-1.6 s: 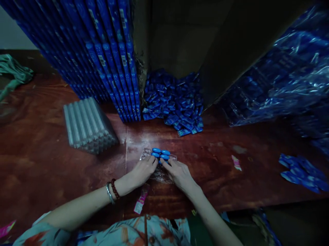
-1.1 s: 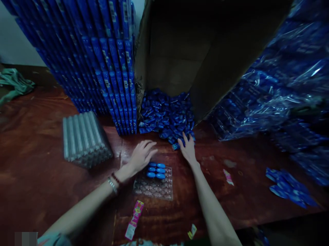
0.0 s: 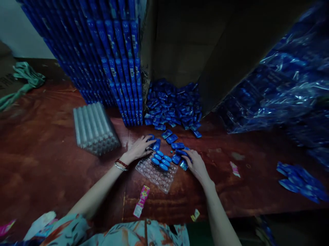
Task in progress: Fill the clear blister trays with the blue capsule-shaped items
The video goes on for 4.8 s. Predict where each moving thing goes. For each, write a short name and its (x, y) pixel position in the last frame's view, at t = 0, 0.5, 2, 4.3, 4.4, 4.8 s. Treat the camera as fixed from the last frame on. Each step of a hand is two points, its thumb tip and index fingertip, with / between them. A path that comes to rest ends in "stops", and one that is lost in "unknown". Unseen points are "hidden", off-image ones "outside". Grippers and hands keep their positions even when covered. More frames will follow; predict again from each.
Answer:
blue capsule-shaped item: (156, 144) (158, 143) (157, 174) (155, 171) stops
blue capsule-shaped item: (181, 153) (166, 174) stops
blue capsule-shaped item: hidden hidden (146, 141) hidden hidden (145, 175)
left hand: (152, 150)/(156, 140) (159, 146)/(161, 139) (156, 180)/(161, 178) unknown
right hand: (184, 155)/(182, 151) (173, 179)/(172, 173) (171, 182)/(164, 180) (235, 179)/(234, 175) (229, 180)/(228, 175) (178, 184)/(176, 176)

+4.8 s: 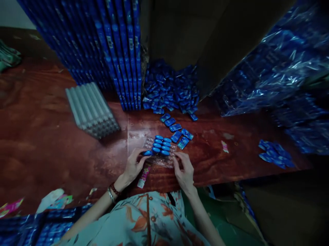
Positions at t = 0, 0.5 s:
blue capsule-shaped item: (147, 153) (154, 154)
left hand: (147, 155)/(148, 151) (149, 157)/(156, 153)
right hand: (178, 158)/(175, 153) (186, 141)/(192, 138)

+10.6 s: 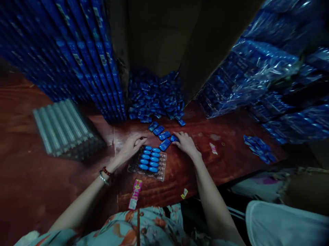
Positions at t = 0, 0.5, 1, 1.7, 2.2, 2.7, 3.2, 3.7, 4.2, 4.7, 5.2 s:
clear blister tray: (148, 164) (148, 164) (148, 164) (148, 164) (148, 164) (145, 161) (141, 164) stops
blue capsule-shaped item: (174, 139) (181, 147) (180, 161) (171, 174) (143, 181) (147, 172) stops
blue capsule-shaped item: (164, 145) (166, 143) (171, 138) (144, 152) (119, 166) (137, 172) (136, 171) (135, 174) stops
blue capsule-shaped item: hidden hidden hidden hidden (157, 130) (157, 130) (157, 130) (158, 128) (148, 130) (118, 150) (125, 146)
blue capsule-shaped item: hidden hidden hidden hidden (164, 131) (164, 131) (164, 131) (165, 130) (174, 155) (167, 158) (160, 148)
left hand: (145, 139)/(147, 139) (165, 145)/(167, 141) (157, 134)/(165, 131) (171, 142)/(178, 140) (118, 168)/(118, 162) (132, 178)/(138, 173) (133, 174)/(140, 168) (158, 132)/(161, 127) (146, 130)/(149, 128) (120, 152)/(121, 145) (122, 149)/(125, 145)
right hand: (174, 142)/(173, 134) (176, 146)/(183, 144) (182, 160)/(184, 158) (175, 173)/(178, 167) (151, 188)/(145, 180) (153, 179)/(142, 175) (160, 168)/(154, 159) (166, 134)/(165, 127) (179, 152)/(178, 149) (170, 162)/(171, 155) (164, 150)/(164, 147)

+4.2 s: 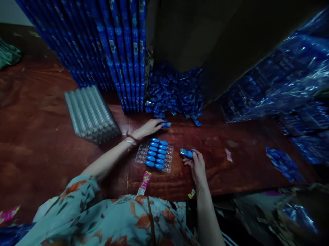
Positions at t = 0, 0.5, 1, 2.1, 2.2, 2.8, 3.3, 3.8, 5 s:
blue capsule-shaped item: (164, 125) (134, 140) (141, 137) (140, 140) stops
blue capsule-shaped item: (187, 153) (180, 156) (174, 144) (167, 144) stops
blue capsule-shaped item: hidden hidden hidden (162, 114) (163, 114) (140, 124) (141, 146) stops
blue capsule-shaped item: hidden hidden hidden (163, 121) (163, 122) (182, 161) (169, 152) (166, 149) (167, 149)
left hand: (162, 125)/(164, 123) (134, 142)/(135, 135) (137, 140)/(139, 136) (159, 115)/(162, 114) (162, 115)/(164, 114) (142, 125)/(143, 118) (137, 150)/(142, 144) (137, 150)/(143, 145) (143, 119)/(147, 115)
right hand: (193, 151)/(191, 149) (182, 160)/(183, 153) (178, 147)/(177, 144) (165, 124)/(164, 119) (163, 124)/(162, 119) (184, 161)/(184, 157) (176, 156)/(167, 152) (170, 153)/(164, 146) (172, 127)/(171, 121)

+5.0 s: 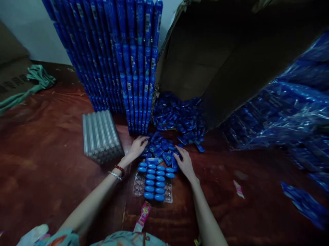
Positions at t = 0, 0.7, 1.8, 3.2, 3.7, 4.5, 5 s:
blue capsule-shaped item: hidden (147, 140) (140, 177) stops
blue capsule-shaped item: hidden (186, 151) (169, 181) stops
blue capsule-shaped item: hidden hidden (145, 154) (125, 184) (138, 183) stops
blue capsule-shaped item: hidden hidden hidden (187, 193) (171, 189) stops
blue capsule-shaped item: hidden hidden (151, 162) (151, 162) (151, 162) (151, 162) (144, 156)
blue capsule-shaped item: hidden (177, 171) (177, 171) (177, 171) (177, 171) (177, 171) (186, 182)
left hand: (148, 141)/(151, 137) (149, 141)/(148, 133) (137, 181)/(141, 177) (122, 186)/(124, 181) (133, 187)/(138, 183) (140, 162)/(141, 161) (144, 156)/(142, 155)
right hand: (175, 151)/(174, 145) (186, 152)/(185, 150) (176, 187)/(164, 181) (188, 193)/(186, 187) (178, 194)/(170, 186) (183, 181)/(183, 178) (186, 184)/(187, 183)

